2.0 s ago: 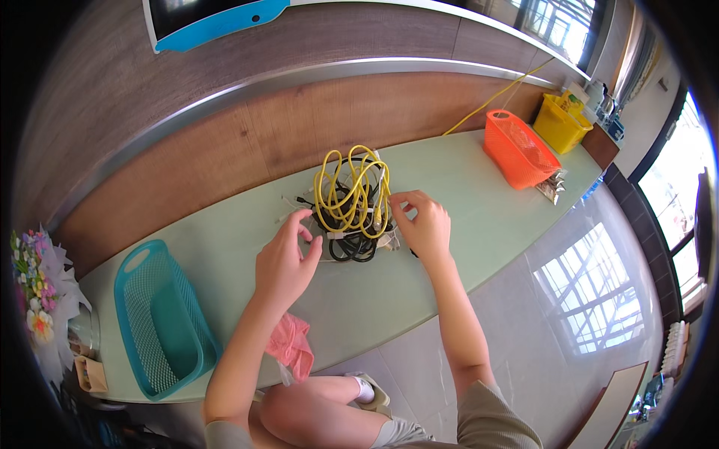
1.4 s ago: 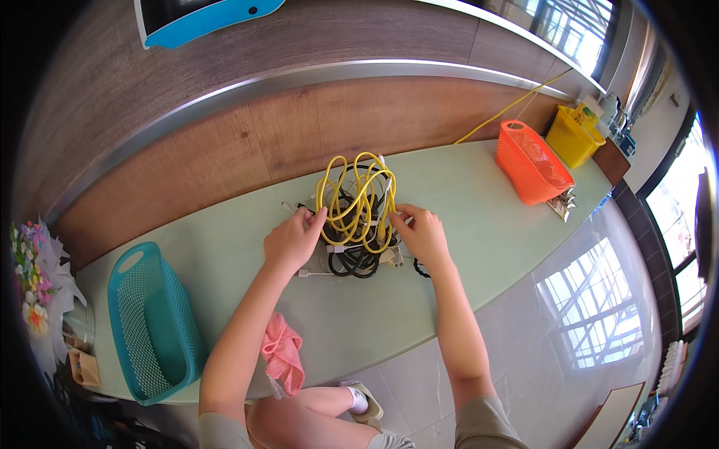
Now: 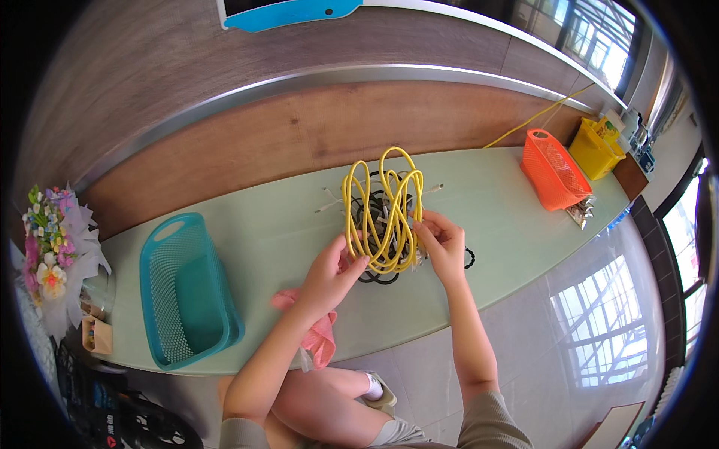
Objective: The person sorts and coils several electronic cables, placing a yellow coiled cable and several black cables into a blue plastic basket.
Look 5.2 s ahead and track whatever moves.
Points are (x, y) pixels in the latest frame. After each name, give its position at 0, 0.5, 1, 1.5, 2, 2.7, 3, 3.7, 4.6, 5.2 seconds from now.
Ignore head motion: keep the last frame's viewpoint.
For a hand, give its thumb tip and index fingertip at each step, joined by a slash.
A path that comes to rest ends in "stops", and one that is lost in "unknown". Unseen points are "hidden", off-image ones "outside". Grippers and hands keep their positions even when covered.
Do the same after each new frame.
yellow coiled cable: (382, 216) (334, 239) (256, 276) (183, 291) (184, 292) (194, 304) stops
left hand: (365, 259)/(363, 236) (319, 317)/(306, 280) (233, 341)/(223, 306) (186, 345)/(174, 323) (180, 328)/(162, 330) (160, 298)/(155, 308) (174, 324)/(169, 325) (265, 377)/(261, 372) (356, 281)/(349, 263) (353, 285)/(350, 278)
right hand: (414, 224)/(413, 214) (375, 249)/(386, 207) (303, 287)/(291, 259) (216, 286)/(212, 259) (213, 290)/(227, 278) (201, 295)/(221, 289) (197, 316)/(215, 310) (307, 365)/(308, 356) (402, 272)/(402, 256) (402, 258)/(397, 246)

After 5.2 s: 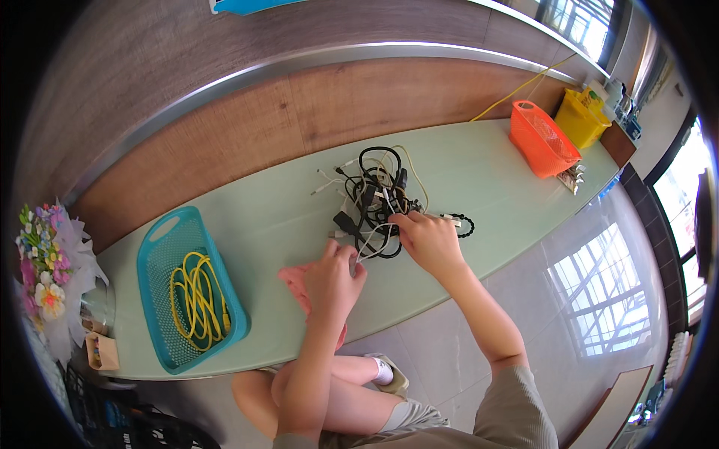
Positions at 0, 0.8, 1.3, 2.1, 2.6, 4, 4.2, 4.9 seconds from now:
short white USB cable: (375, 236) (346, 276) (239, 300) (174, 291) (188, 299) stops
left hand: (356, 263)/(352, 257) (322, 308)/(314, 306) (223, 334)/(219, 332) (185, 328)/(178, 333) (169, 335)/(166, 339) (340, 298)/(333, 295) (351, 282)/(343, 282) (371, 248)/(349, 248)
right hand: (402, 232)/(396, 220) (389, 252)/(393, 249) (290, 278)/(283, 271) (176, 260)/(168, 255) (182, 272)/(175, 268) (381, 263)/(376, 258) (396, 249)/(393, 244) (383, 242)/(399, 235)

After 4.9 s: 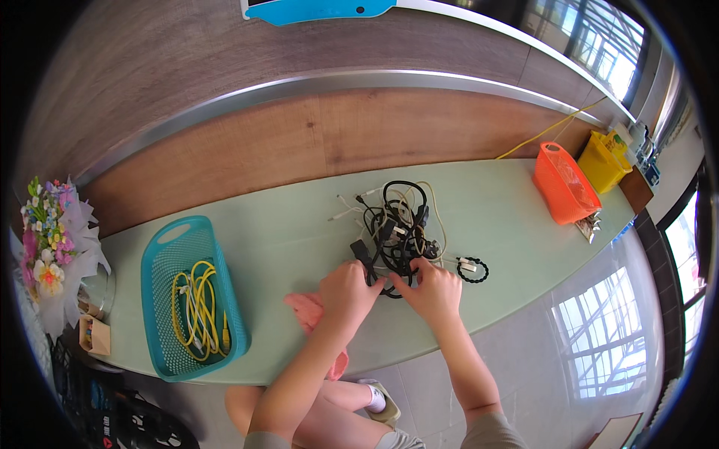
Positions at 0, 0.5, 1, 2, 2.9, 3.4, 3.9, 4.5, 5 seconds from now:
thick black power cord: (388, 236) (383, 236) (387, 232) (207, 298) (193, 303) stops
left hand: (383, 281)/(361, 278) (381, 283)/(364, 280) (377, 271)/(363, 266) (227, 362)/(194, 348) (187, 342)/(156, 321) (178, 361)/(147, 330) (247, 386)/(230, 361) (332, 356)/(326, 334) (372, 307)/(365, 293)
right hand: (395, 277)/(413, 272) (396, 282)/(403, 270) (396, 285)/(402, 268) (246, 345)/(241, 326) (215, 313)/(208, 289) (247, 333)/(234, 315) (300, 342)/(292, 328) (378, 318)/(374, 305) (422, 281)/(417, 270)

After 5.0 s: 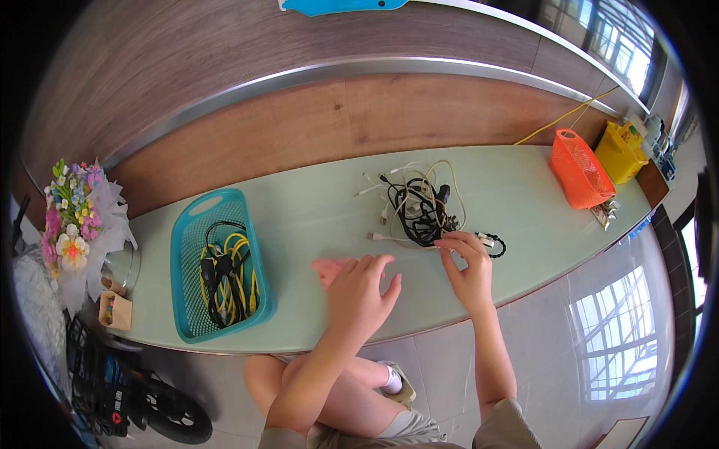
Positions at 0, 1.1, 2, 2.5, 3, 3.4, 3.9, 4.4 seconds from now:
thin black cable: (411, 201) (422, 212) (450, 205) (450, 207) (434, 245) (408, 230) (375, 195) (370, 201)
white cable with USB plug: (395, 239) (395, 239) (395, 239) (395, 239) (395, 239) (395, 239) (395, 239) (391, 284)
left hand: (394, 276)/(388, 262) (396, 244)/(403, 230) (390, 245)/(398, 229) (398, 246)/(403, 215) (409, 239)/(411, 233) (394, 221)/(399, 219) (380, 204)/(389, 215) (375, 203)/(379, 219)
right hand: (441, 253)/(437, 243) (447, 222)/(443, 214) (495, 195)/(494, 188) (497, 208)/(498, 203) (473, 261)/(474, 260) (451, 265)/(457, 241) (406, 277)/(406, 272) (392, 298)/(399, 282)

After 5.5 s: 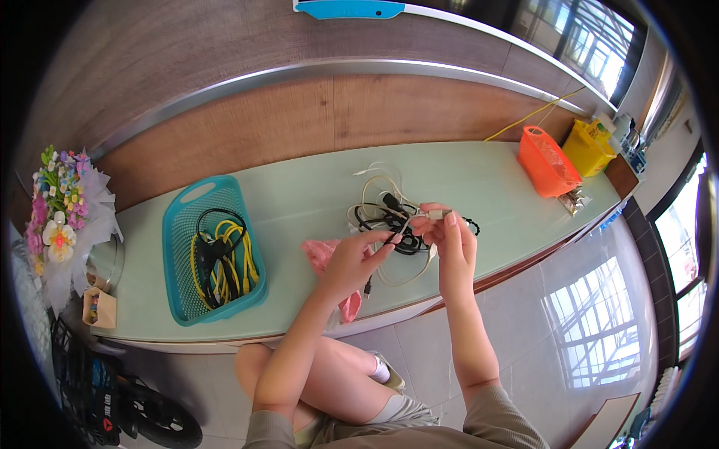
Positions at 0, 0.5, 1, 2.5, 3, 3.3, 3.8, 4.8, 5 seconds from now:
thin black cable: (376, 238) (361, 181) (328, 205) (219, 229) (225, 245) stops
white cable with USB plug: (409, 221) (366, 186) (326, 210) (217, 218) (227, 251) stops
beige audio cable: (393, 208) (393, 208) (393, 208) (393, 208) (393, 208) (393, 208) (393, 208) (393, 208) (395, 224)
left hand: (391, 246)/(393, 238) (363, 183)/(369, 182) (329, 212)/(338, 215) (225, 271)/(216, 261) (220, 266)/(214, 248) (252, 271)/(248, 254) (369, 279)/(368, 269) (370, 271)/(372, 258) (370, 270)/(374, 255)
right hand: (446, 215)/(420, 208) (380, 271)/(385, 240) (373, 257)/(384, 235) (223, 200)/(212, 196) (241, 215)/(237, 214) (270, 240)/(262, 235) (392, 270)/(386, 263) (430, 239)/(430, 225) (433, 233)/(434, 215)

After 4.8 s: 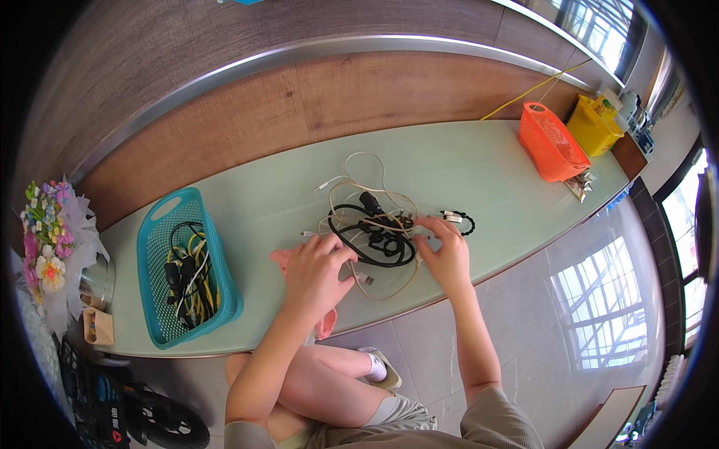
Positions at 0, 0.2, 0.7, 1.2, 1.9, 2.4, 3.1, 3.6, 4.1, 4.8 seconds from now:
beige audio cable: (380, 224) (378, 223) (394, 254) (398, 269) (407, 234) (399, 275) (349, 298) (238, 314) (165, 284) (165, 271)
left hand: (351, 278)/(352, 263) (351, 276)/(353, 260) (372, 278)/(366, 266) (367, 292)/(380, 264) (382, 262)/(390, 233) (373, 268)/(377, 237) (323, 299)/(313, 282) (228, 303)/(206, 283) (178, 288)/(163, 261) (156, 262)/(161, 233)
right hand: (419, 238)/(418, 221) (420, 232)/(421, 212) (416, 281)/(420, 260) (435, 281)/(438, 237) (428, 244)/(430, 235) (410, 290)/(410, 277) (390, 288)/(380, 283) (301, 304)/(282, 300) (215, 297)/(198, 300) (195, 297)/(172, 266)

